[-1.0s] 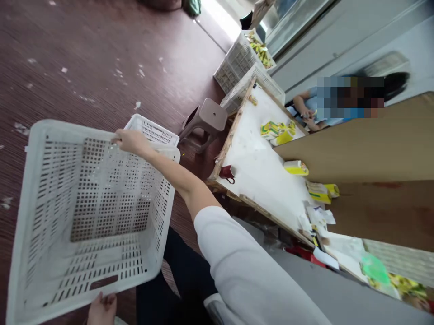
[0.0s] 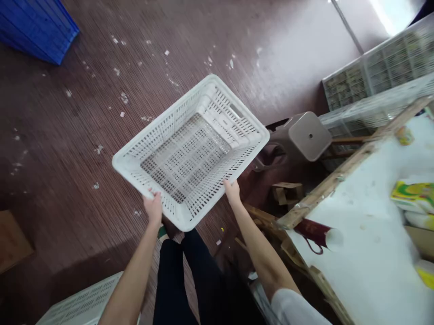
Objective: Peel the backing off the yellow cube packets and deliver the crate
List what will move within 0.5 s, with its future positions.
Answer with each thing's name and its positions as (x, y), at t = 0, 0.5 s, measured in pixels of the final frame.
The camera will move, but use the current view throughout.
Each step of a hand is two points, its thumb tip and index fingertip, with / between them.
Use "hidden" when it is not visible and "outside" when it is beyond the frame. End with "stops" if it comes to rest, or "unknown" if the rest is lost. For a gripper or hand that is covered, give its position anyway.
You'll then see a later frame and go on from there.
empty white plastic crate: (191, 152) (211, 146)
left hand: (160, 194)/(153, 189) (177, 182)/(173, 177)
right hand: (224, 181)/(226, 176) (237, 175)/(237, 171)

